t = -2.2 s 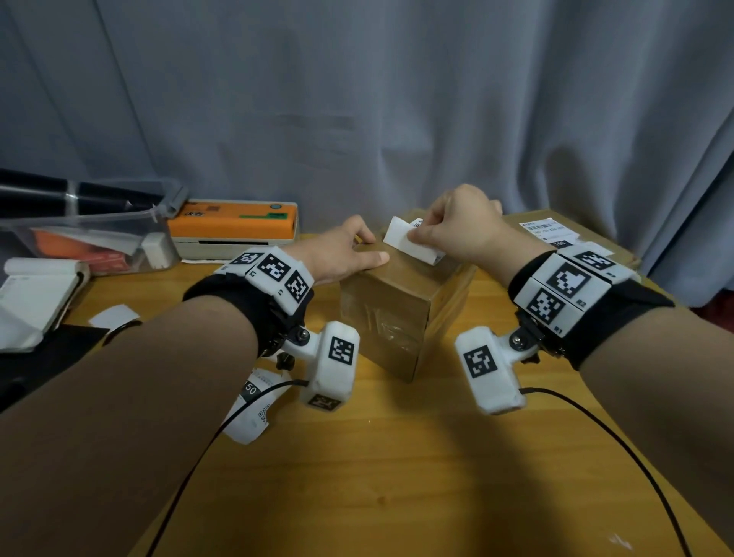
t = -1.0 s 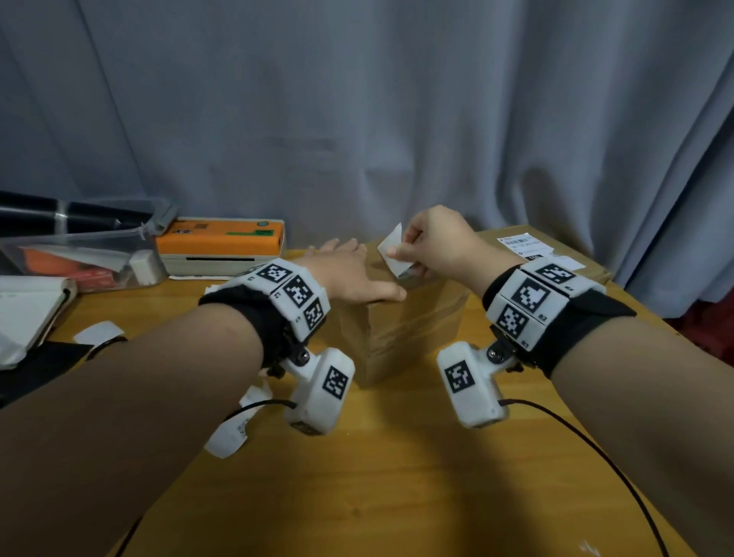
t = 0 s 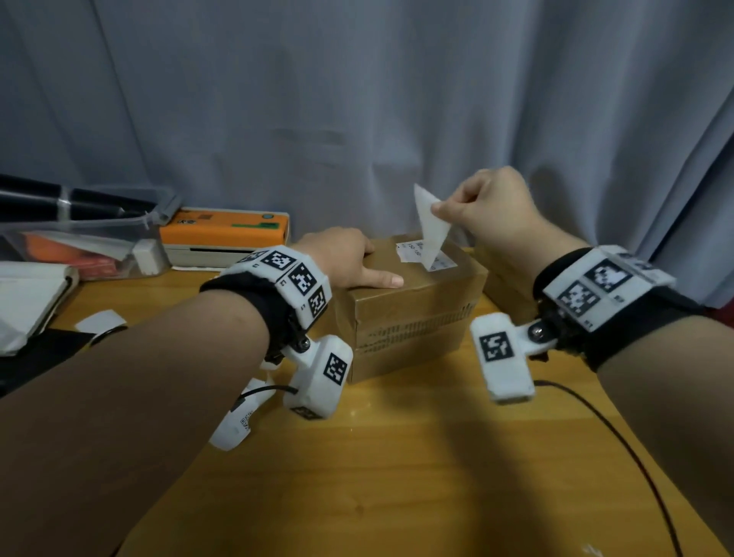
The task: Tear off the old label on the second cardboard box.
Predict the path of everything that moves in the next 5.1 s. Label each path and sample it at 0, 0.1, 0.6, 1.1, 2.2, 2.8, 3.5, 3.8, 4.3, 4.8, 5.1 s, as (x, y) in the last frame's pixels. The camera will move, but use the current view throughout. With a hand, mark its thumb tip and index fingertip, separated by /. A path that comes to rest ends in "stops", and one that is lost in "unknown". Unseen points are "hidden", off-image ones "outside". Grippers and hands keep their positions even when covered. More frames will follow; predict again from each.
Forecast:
taped brown cardboard box: (409, 307) (410, 306) (410, 307) (404, 312) (402, 316) (404, 315) (407, 320) (415, 330) (413, 320) (404, 320) (404, 319)
old torn shipping label: (430, 235) (437, 233) (436, 237) (435, 246) (424, 259) (421, 261) (439, 270) (441, 273) (420, 260) stops
left hand: (406, 284)/(371, 257) (407, 284)/(372, 258) (415, 283)/(397, 264) (396, 266)/(396, 253) (419, 259)/(406, 259) (411, 253)/(403, 260) (446, 272)/(441, 263) (438, 276)/(421, 276) (403, 256)/(397, 263) (410, 271)/(414, 262) (413, 258)/(402, 262)
right hand: (430, 202)/(448, 220) (436, 199)/(456, 218) (437, 197)/(451, 224) (433, 203)/(446, 220) (429, 287)/(422, 257) (429, 286)/(422, 256) (422, 300)/(438, 258) (428, 302)/(441, 252) (400, 297)/(433, 278) (413, 297)/(437, 271) (413, 299)/(439, 278)

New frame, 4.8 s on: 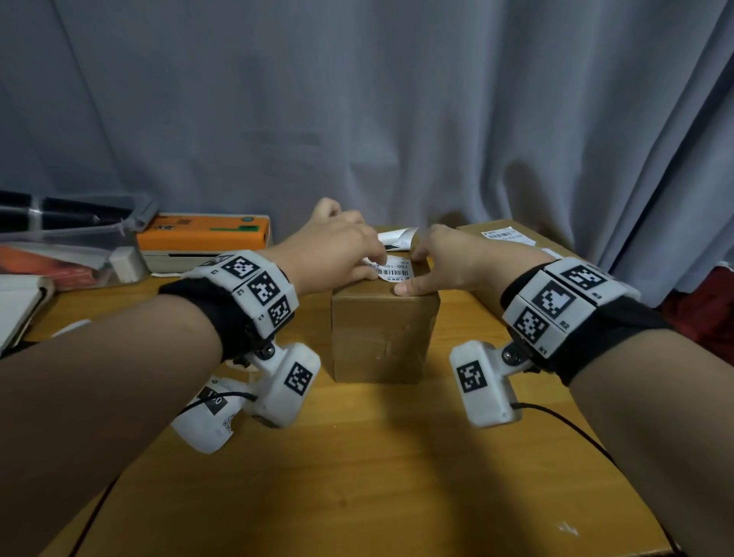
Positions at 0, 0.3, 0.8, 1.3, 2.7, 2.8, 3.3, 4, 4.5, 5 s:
taped brown cardboard box: (382, 315) (382, 314) (382, 315) (379, 316) (394, 306) (395, 303) (394, 302) (398, 301) stops
old torn shipping label: (395, 256) (397, 256) (395, 253) (391, 248) (383, 243) (383, 242) (393, 245) (406, 242) (412, 240) (433, 242)
left hand: (385, 267)/(389, 258) (388, 254)/(378, 258) (385, 233)/(379, 241) (388, 233)/(383, 238) (380, 265)/(352, 234) stops
right hand: (388, 291)/(414, 266) (389, 294)/(416, 272) (391, 292)/(414, 269) (390, 271)/(410, 259) (387, 244)/(405, 250) (387, 242)/(405, 247) (401, 243)/(420, 252) (419, 240)/(432, 250) (429, 238)/(445, 246) (464, 226)/(479, 236)

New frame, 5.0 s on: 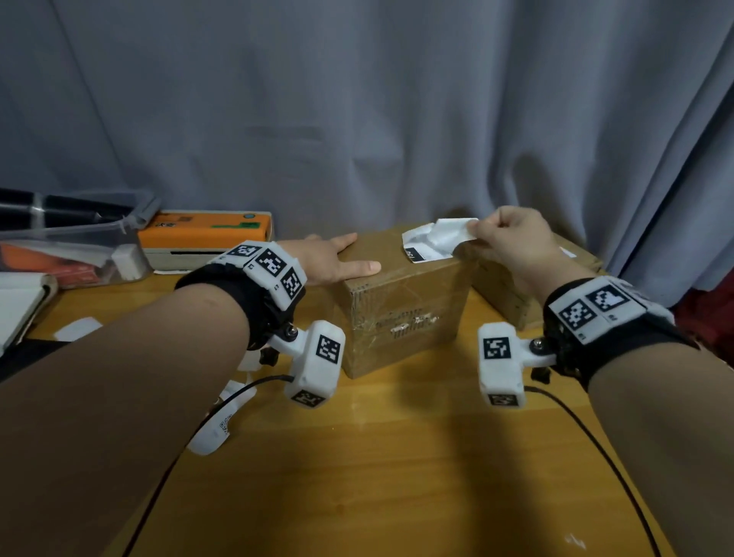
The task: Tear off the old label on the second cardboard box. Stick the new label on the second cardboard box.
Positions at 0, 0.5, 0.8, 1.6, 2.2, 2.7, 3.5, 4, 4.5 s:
taped brown cardboard box: (401, 302) (399, 297) (395, 298) (389, 309) (392, 311) (369, 282) stops
old torn shipping label: (436, 239) (423, 241) (427, 242) (423, 266) (430, 258) (366, 249) (288, 423) stops
new white shipping label: hidden hidden hidden hidden hidden hidden (223, 294) (219, 288) (242, 280)
left hand: (380, 267)/(354, 234) (417, 278)/(388, 250) (382, 282)/(391, 249) (389, 264)/(393, 249) (390, 261)/(395, 246) (331, 195)/(347, 226) (190, 293)/(187, 306) (212, 298)/(187, 309) (217, 285)/(196, 284)
right hand: (469, 223)/(485, 233) (431, 216)/(429, 219) (439, 168)/(446, 208) (406, 255)/(413, 248) (414, 227)/(439, 235) (377, 185)/(369, 233) (271, 367)/(265, 358) (243, 272)/(239, 276) (260, 274)/(276, 282)

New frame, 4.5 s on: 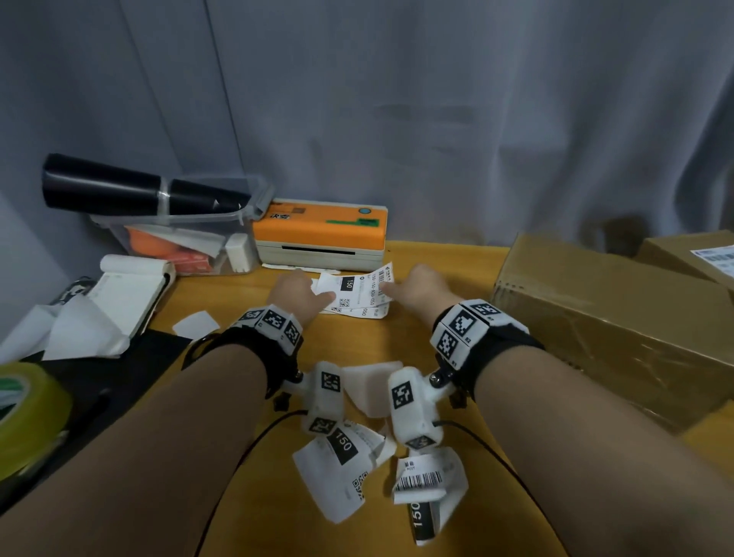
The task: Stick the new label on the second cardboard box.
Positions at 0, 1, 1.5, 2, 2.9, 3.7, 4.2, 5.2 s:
new white shipping label: (361, 289) (447, 285) (532, 297) (546, 219) (507, 205) (499, 205) (508, 216) (508, 215)
left hand: (331, 290)/(306, 285) (429, 210)/(428, 218) (485, 242)/(492, 253) (529, 223)/(539, 235) (521, 213)/(538, 215) (507, 210)/(526, 216) (498, 200)/(504, 209) (485, 232)/(494, 233)
right hand: (383, 284)/(398, 294) (454, 203)/(455, 217) (543, 195)/(546, 237) (544, 215)/(538, 218) (537, 212)/(516, 200) (512, 212)/(503, 200) (517, 200)/(501, 206) (484, 226)/(487, 232)

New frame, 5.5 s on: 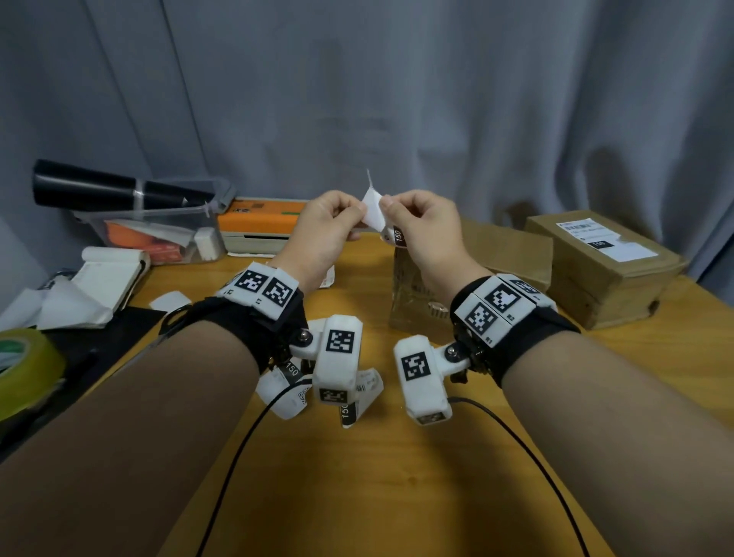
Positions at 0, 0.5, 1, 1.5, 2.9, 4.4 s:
new white shipping label: (377, 211) (368, 216) (380, 217) (383, 204) (380, 217) (467, 194)
white label backing paper: hidden hidden hidden (347, 206) (312, 236) (316, 334)
left hand: (363, 204)/(369, 211) (365, 198)/(368, 210) (376, 200)/(378, 217) (339, 200)/(346, 222) (279, 236)/(291, 254) (332, 311)/(306, 303)
right hand: (383, 198)/(382, 213) (386, 205)/(373, 201) (382, 196)/(376, 210) (404, 183)/(394, 205) (417, 194)/(405, 212) (504, 155)/(490, 167)

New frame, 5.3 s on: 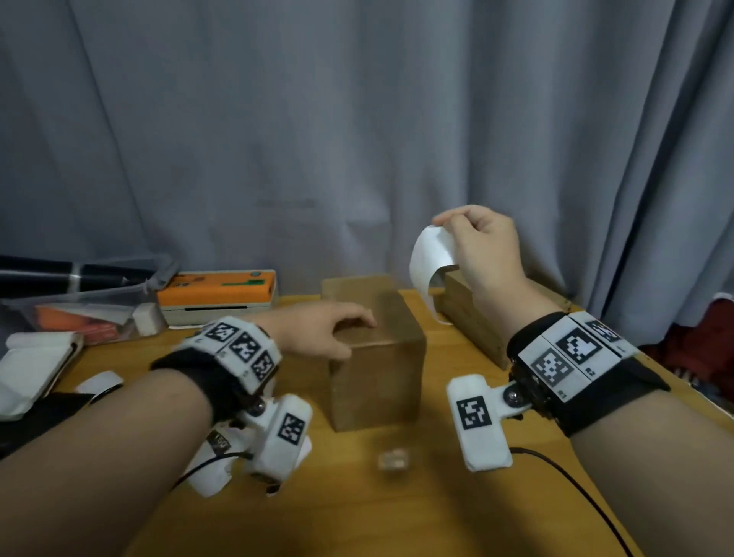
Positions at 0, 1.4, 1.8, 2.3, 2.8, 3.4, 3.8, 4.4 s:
taped brown cardboard box: (374, 350) (352, 366) (352, 366) (352, 366) (352, 366) (352, 366) (352, 366) (355, 378)
new white shipping label: (430, 264) (357, 290) (360, 296) (356, 301) (360, 307) (362, 309) (361, 310) (366, 323)
left hand: (347, 354)/(375, 324) (345, 308)/(345, 305) (346, 313)/(341, 292) (344, 305)/(345, 290) (347, 311)/(348, 301) (351, 313)/(349, 301) (352, 314)/(349, 304) (353, 319)/(354, 312)
right hand: (452, 218)/(433, 219) (368, 271)/(380, 279) (367, 286)/(381, 284) (368, 284)/(372, 284) (374, 287)/(369, 286) (370, 294)/(365, 279) (363, 316)/(356, 324) (370, 338)/(380, 323)

